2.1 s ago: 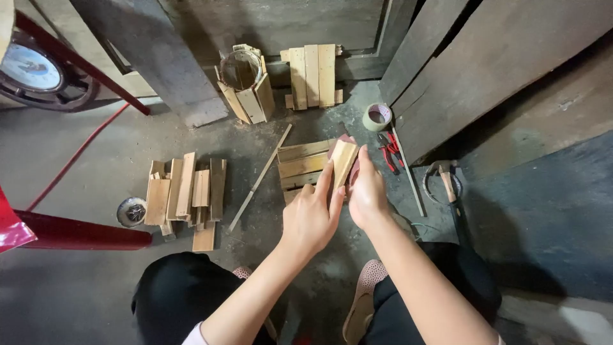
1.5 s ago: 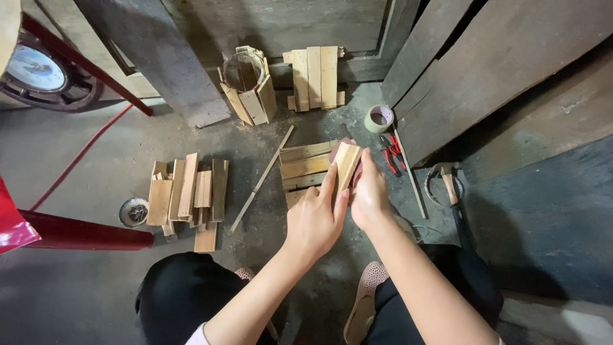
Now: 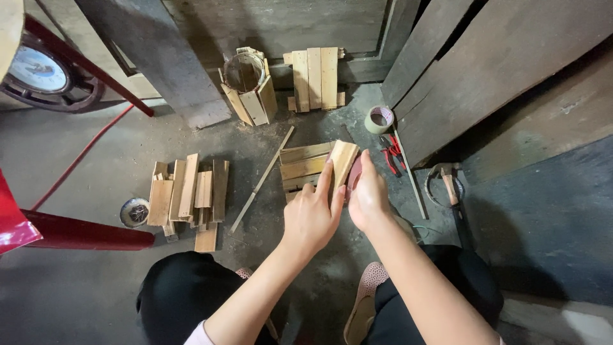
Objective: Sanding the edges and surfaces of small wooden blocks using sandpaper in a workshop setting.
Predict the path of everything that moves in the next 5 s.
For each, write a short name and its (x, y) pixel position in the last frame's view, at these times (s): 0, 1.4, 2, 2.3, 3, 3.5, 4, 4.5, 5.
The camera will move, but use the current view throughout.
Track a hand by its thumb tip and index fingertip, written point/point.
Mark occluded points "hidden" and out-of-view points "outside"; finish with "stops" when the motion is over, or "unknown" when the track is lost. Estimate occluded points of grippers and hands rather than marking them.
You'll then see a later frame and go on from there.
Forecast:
left hand: (342, 189)/(330, 161) (345, 192)/(332, 164) (346, 194)/(335, 166) (346, 191)/(334, 164) (344, 187)/(331, 160) (351, 192)/(342, 160) (347, 191)/(338, 159) (345, 191)/(333, 159) (337, 188)/(324, 160)

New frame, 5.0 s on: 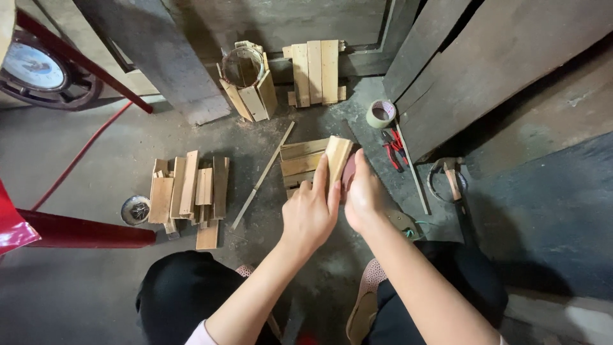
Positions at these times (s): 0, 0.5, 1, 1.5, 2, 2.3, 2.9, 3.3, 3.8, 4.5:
left hand: (337, 185)/(324, 157) (342, 188)/(327, 159) (337, 183)/(319, 154) (342, 186)/(326, 156) (343, 186)/(327, 157) (338, 185)/(324, 155) (345, 191)/(333, 157) (347, 196)/(338, 162) stops
right hand: (361, 149)/(354, 159) (362, 141)/(353, 150) (353, 144)/(348, 153) (353, 140)/(349, 147) (354, 151)/(347, 152) (356, 147)/(350, 148) (363, 142)/(350, 146) (368, 140)/(349, 146) (366, 147)/(351, 151) (369, 149)/(352, 151)

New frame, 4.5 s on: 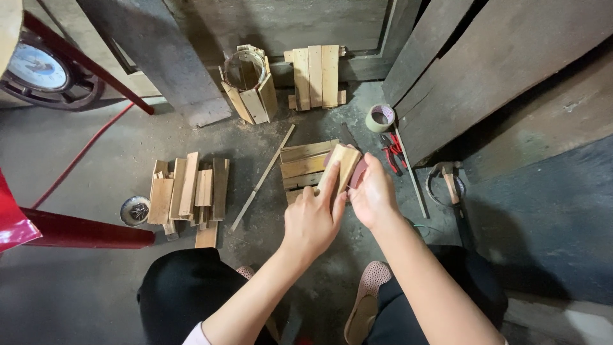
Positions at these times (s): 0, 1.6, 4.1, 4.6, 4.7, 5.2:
flat pale wooden block: (340, 173) (341, 173) (363, 171) stops
maroon sandpaper disc: (356, 170) (357, 170) (386, 156) stops
right hand: (367, 151)/(351, 153) (364, 150)/(352, 151) (393, 142)/(387, 138) stops

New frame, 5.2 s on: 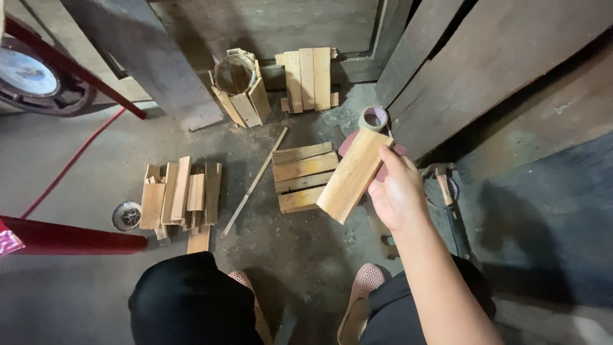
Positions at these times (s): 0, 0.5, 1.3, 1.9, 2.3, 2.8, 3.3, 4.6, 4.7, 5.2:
flat pale wooden block: (354, 175) (343, 174) (341, 168) (348, 179) (338, 174) (337, 179) stops
maroon sandpaper disc: (376, 158) (361, 158) (360, 156) (351, 154) (362, 160) (363, 162) (363, 165) (362, 168) (363, 166) (359, 157)
left hand: (170, 333)/(118, 287) (349, 205)/(318, 149) (347, 208)/(338, 156) (353, 218)/(349, 174) (341, 210)/(339, 168) (343, 219)/(340, 172) (337, 217)/(338, 167) (336, 217)/(337, 164) (340, 222)/(341, 169) (338, 221)/(341, 167)
right hand: (383, 146)/(378, 141) (370, 151)/(362, 147) (383, 140)/(364, 134) (380, 146)/(368, 144) (376, 147)/(363, 146) (375, 150)/(359, 144) (373, 151)/(362, 147) (372, 149)/(361, 146) (372, 149)/(361, 145) (371, 142)/(355, 136)

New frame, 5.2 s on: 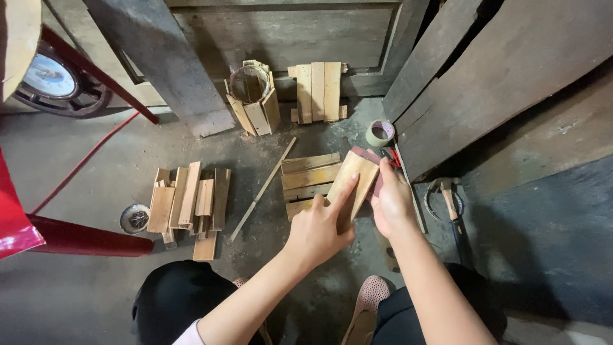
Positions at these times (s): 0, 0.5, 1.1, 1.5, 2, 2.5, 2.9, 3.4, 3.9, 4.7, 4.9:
flat pale wooden block: (351, 188) (348, 187) (347, 190) (346, 190) (345, 186) (341, 180) (347, 187) (343, 185) stops
left hand: (349, 229)/(353, 176) (348, 230)/(349, 176) (354, 231)/(349, 176) (349, 228)/(348, 176) (346, 226)/(348, 172) (345, 219)/(343, 167) (351, 226)/(350, 174) (346, 224)/(349, 173) (347, 227)/(351, 174) (343, 222)/(349, 173) (344, 226)/(346, 172)
right hand: (383, 153)/(367, 147) (386, 155)/(365, 149) (378, 159)/(366, 154) (376, 161)/(367, 158) (382, 161)/(368, 156) (391, 156)/(378, 151) (385, 161)/(371, 155) (384, 162)/(370, 157) (385, 163)/(374, 156) (378, 162)/(370, 154) (371, 166)/(370, 150)

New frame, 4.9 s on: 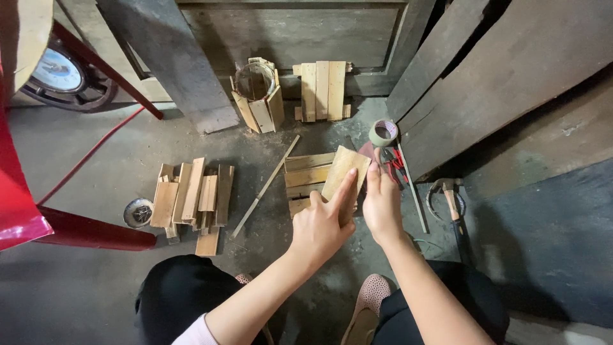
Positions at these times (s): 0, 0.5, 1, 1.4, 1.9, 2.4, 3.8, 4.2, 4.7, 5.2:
flat pale wooden block: (344, 182) (323, 169) (339, 177) (325, 169) (338, 177) (333, 178) (338, 176) (334, 176) (340, 166) (337, 169)
maroon sandpaper disc: (367, 159) (368, 161) (360, 146) (363, 168) (369, 163) (363, 167) (363, 159) (361, 166) (369, 158) (362, 164)
left hand: (347, 223)/(350, 170) (341, 200)/(320, 149) (354, 209)/(340, 160) (344, 196)/(325, 151) (349, 210)/(334, 158) (347, 206)/(330, 162) (362, 208)/(326, 158) (360, 200)/(315, 162) (349, 186)/(321, 150) (344, 190)/(319, 154)
right hand: (375, 164)/(375, 148) (373, 158)/(365, 148) (365, 160)/(359, 136) (370, 165)/(363, 151) (384, 154)/(370, 147) (359, 178)/(354, 158) (361, 162)/(355, 148) (365, 154)/(361, 168) (360, 151)/(365, 152) (363, 137)/(357, 139)

